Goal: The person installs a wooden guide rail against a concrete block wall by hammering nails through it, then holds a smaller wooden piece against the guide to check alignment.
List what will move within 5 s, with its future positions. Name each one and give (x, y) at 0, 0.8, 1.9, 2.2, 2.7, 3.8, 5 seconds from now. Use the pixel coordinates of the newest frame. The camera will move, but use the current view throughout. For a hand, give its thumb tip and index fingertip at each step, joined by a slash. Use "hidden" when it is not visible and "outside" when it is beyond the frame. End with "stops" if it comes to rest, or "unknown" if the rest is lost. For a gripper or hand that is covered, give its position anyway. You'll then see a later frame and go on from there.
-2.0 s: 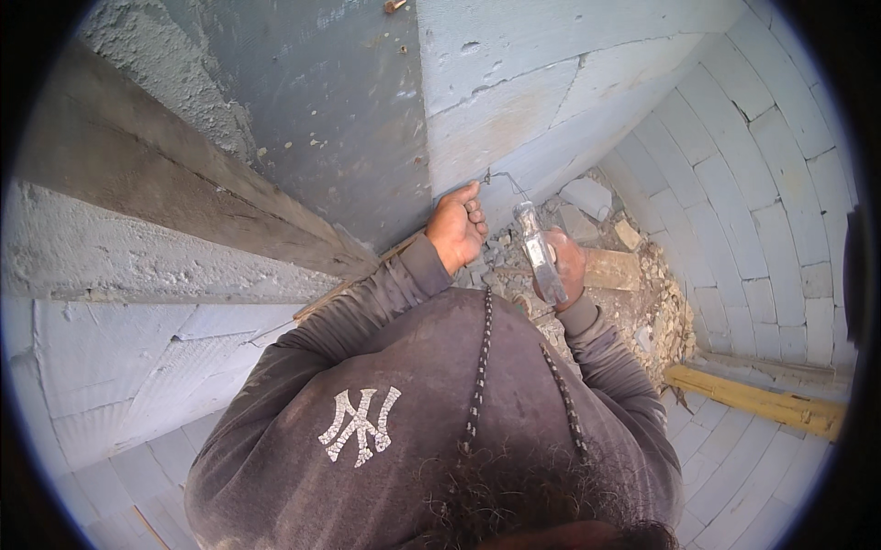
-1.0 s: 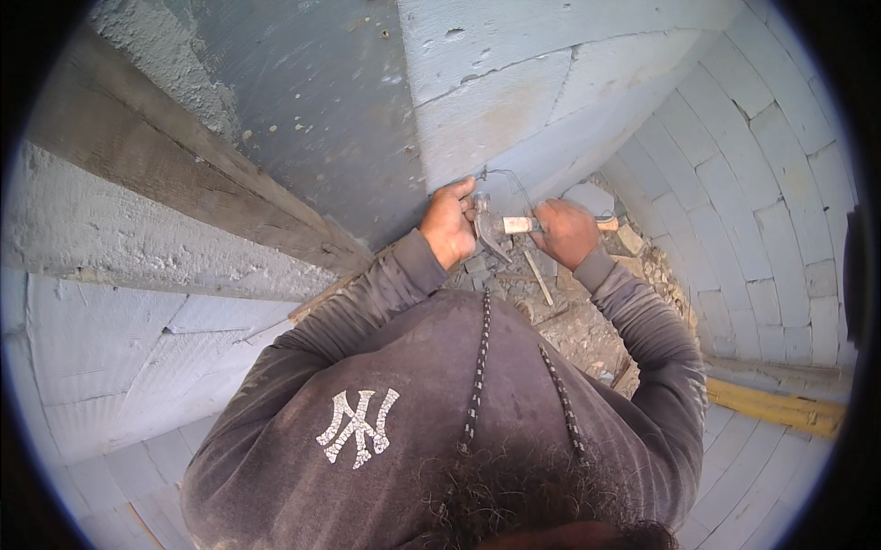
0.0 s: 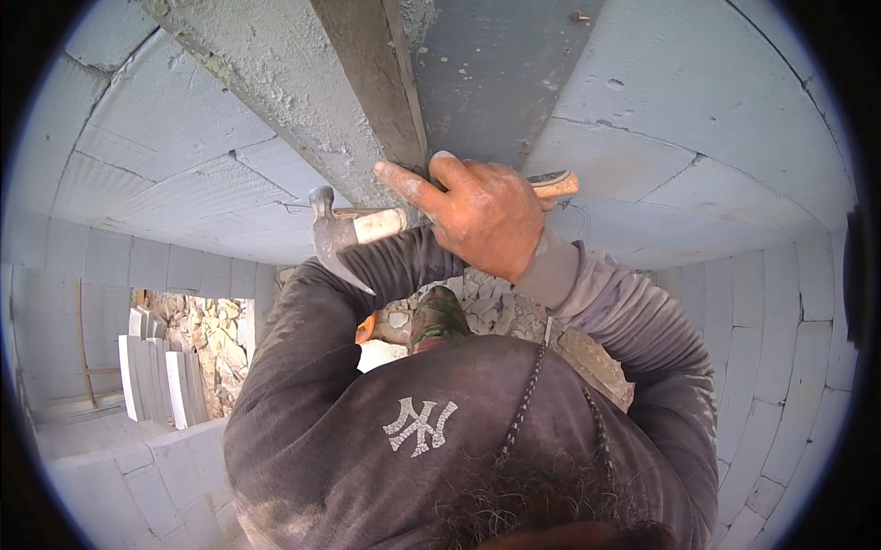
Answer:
claw hammer: (399, 220) (505, 254) (592, 235) (582, 242) (574, 254) (584, 268) (598, 234)
left hand: (533, 190)/(536, 207) (434, 193)/(402, 187) (443, 188)/(403, 174) (441, 187)/(403, 174) (442, 189)/(402, 176) (435, 185)/(405, 179) (436, 184)/(407, 176)
right hand: (445, 203)/(383, 171) (558, 272)/(544, 243) (621, 265)/(625, 243) (622, 262)/(627, 241) (612, 274)/(631, 257) (619, 264)/(642, 249) (624, 248)/(648, 238)

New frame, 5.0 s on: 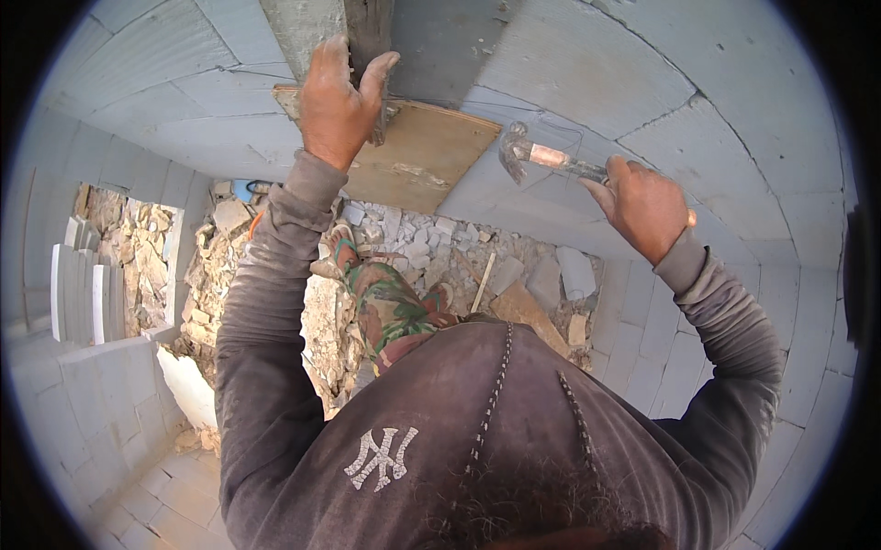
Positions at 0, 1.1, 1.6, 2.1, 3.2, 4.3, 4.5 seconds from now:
claw hammer: (564, 162) (530, 347) (531, 377) (527, 335) (499, 288) (511, 342) (508, 322)
left hand: (387, 58)/(357, 43) (389, 80)/(357, 60) (372, 71)/(349, 61) (370, 73)/(345, 59) (374, 73)/(351, 62) (386, 65)/(364, 48) (385, 68)/(358, 53)
right hand: (592, 184)/(622, 180) (524, 360)/(532, 362) (519, 386)/(524, 393) (524, 346)/(524, 359) (498, 295)/(492, 308) (509, 351)/(507, 357) (507, 338)/(506, 344)

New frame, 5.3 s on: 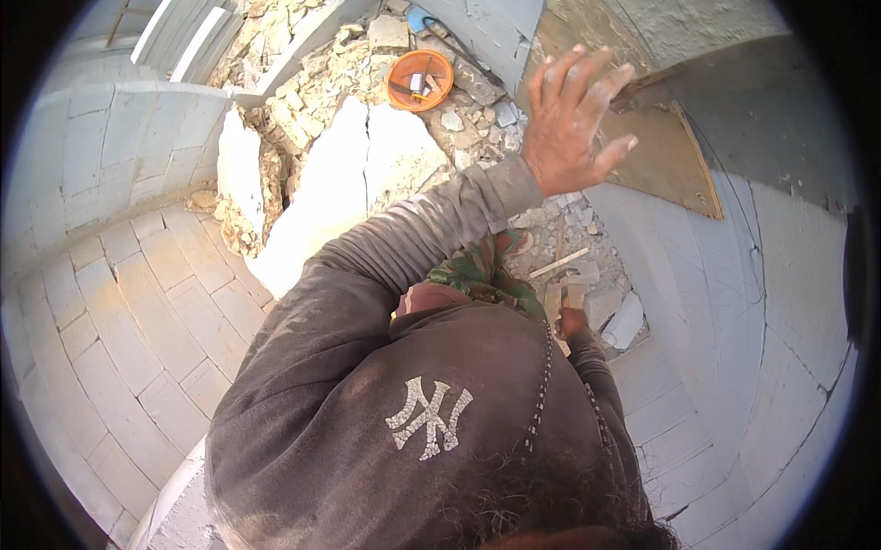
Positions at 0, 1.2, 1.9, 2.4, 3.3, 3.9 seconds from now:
claw hammer: (564, 300) (384, 169) (393, 177) stops
short pale wooden strip: (557, 263) (557, 263) (557, 263) (557, 263) (556, 276) (539, 199)
left hand: (632, 142)/(624, 73) (386, 185)/(376, 181) (471, 227)/(464, 226) (467, 232)/(462, 232) (471, 222)/(467, 223) (545, 223)/(546, 222)
right hand: (559, 306)/(556, 312) (604, 308)/(602, 314) (579, 278)/(581, 283) (585, 264)/(583, 253) (578, 291)/(581, 288) (551, 240)/(553, 243)

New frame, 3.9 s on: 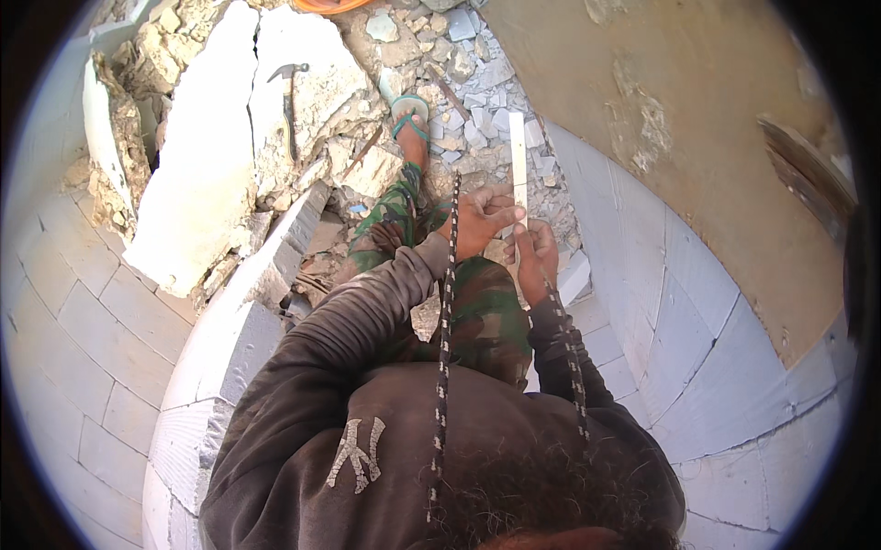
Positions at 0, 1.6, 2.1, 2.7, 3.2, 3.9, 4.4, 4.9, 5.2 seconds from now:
short pale wooden strip: (519, 176) (562, 391) (568, 401) (590, 434) (588, 436) (610, 470) (613, 472) (605, 460) (607, 487)
left hand: (517, 207)/(514, 200) (545, 351)/(552, 339) (586, 352)/(572, 349) (618, 404)/(604, 398) (600, 406)/(593, 394) (612, 434)/(628, 417) (637, 436)/(632, 427) (653, 442)/(652, 430) (651, 389)/(646, 378)
right hand: (518, 227)/(519, 228) (546, 422)/(540, 411) (534, 423)/(535, 419) (548, 411)/(546, 406) (570, 414)/(554, 413) (584, 459)/(588, 445) (584, 465)/(550, 458) (588, 462)/(554, 454) (590, 474)/(565, 471)

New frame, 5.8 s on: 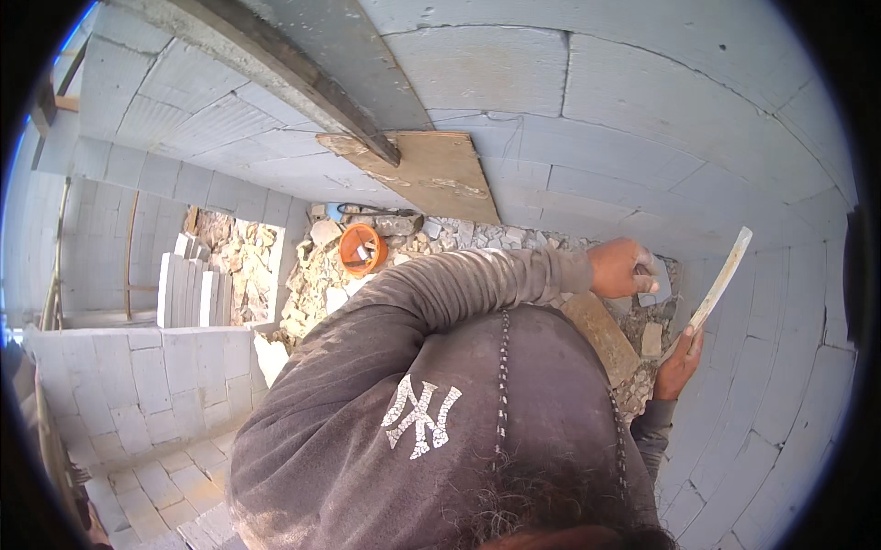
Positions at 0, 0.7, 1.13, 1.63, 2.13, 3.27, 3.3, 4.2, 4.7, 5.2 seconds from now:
short pale wooden strip: (719, 286) (465, 123) (401, 102) (366, 76) (342, 72) (351, 83) (349, 85) (329, 98) (333, 99) (346, 89)
left hand: (646, 295)/(658, 257) (396, 119)/(429, 115) (410, 162)/(402, 164) (397, 148)/(353, 134) (398, 142)/(360, 126) (391, 127)/(357, 123) (391, 126)/(356, 122) (363, 113)/(354, 114) (367, 118)/(357, 121) (375, 116)/(348, 117)
right hand: (689, 328)/(693, 315) (519, 129)/(519, 109) (436, 94)/(441, 80) (385, 65)/(387, 41) (357, 65)/(351, 36) (338, 72)/(330, 53) (340, 76)/(331, 57) (384, 171)/(386, 134) (389, 163)/(388, 130) (392, 147)/(391, 140)

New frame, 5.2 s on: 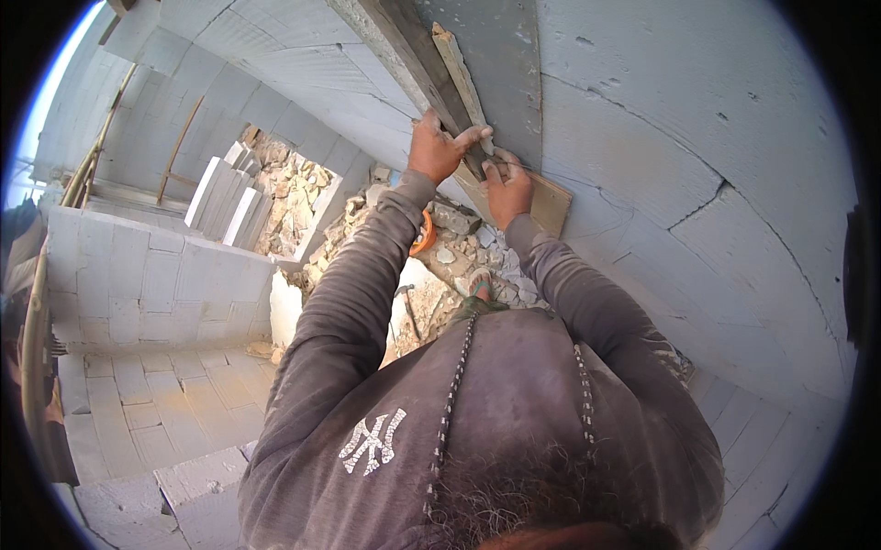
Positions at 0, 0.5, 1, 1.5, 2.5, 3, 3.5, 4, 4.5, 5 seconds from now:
short pale wooden strip: (464, 85) (463, 66) (475, 87) (472, 86) (475, 69) (468, 67) (460, 67) (437, 64) (433, 65) (463, 85)
left hand: (487, 132)/(457, 117) (485, 135)/(459, 106) (497, 131)/(473, 105) (494, 129)/(471, 103) (479, 125)/(468, 101) (476, 113)/(457, 91) (479, 114)/(461, 93) (463, 102)/(436, 84) (458, 102)/(438, 86) (470, 96)/(441, 89)
right hand: (488, 165)/(489, 155) (460, 75)/(455, 25) (475, 60)/(456, 14) (475, 60)/(456, 13) (469, 126)/(480, 107) (466, 119)/(471, 82) (467, 127)/(473, 84) (450, 128)/(460, 77) (451, 135)/(460, 77) (496, 163)/(490, 139)

